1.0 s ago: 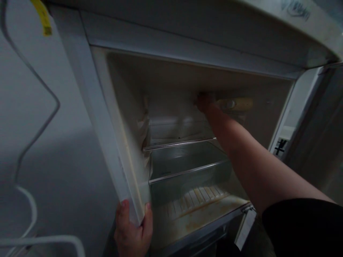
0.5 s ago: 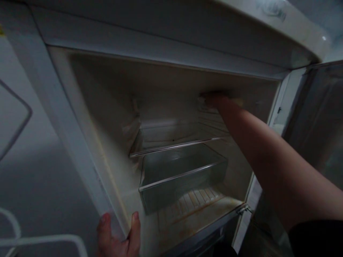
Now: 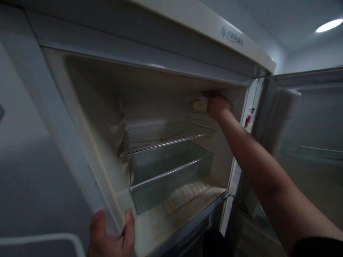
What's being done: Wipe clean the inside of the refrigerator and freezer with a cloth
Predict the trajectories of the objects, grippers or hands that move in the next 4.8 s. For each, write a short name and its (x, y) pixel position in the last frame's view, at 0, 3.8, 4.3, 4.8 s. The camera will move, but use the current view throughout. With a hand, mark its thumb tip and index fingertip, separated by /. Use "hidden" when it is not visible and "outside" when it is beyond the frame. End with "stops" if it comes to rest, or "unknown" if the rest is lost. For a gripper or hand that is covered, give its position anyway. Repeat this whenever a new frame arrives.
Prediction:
white cleaning cloth: (212, 99) hidden (179, 133) (161, 140)
left hand: (132, 209)/(100, 207) (127, 217)/(107, 215) (130, 215)/(101, 214) (130, 214)/(101, 213)

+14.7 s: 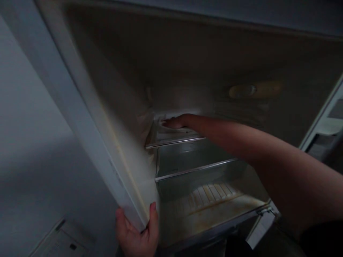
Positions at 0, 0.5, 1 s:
left hand: (156, 204)/(131, 199) (157, 204)/(131, 201) (157, 203)/(125, 201)

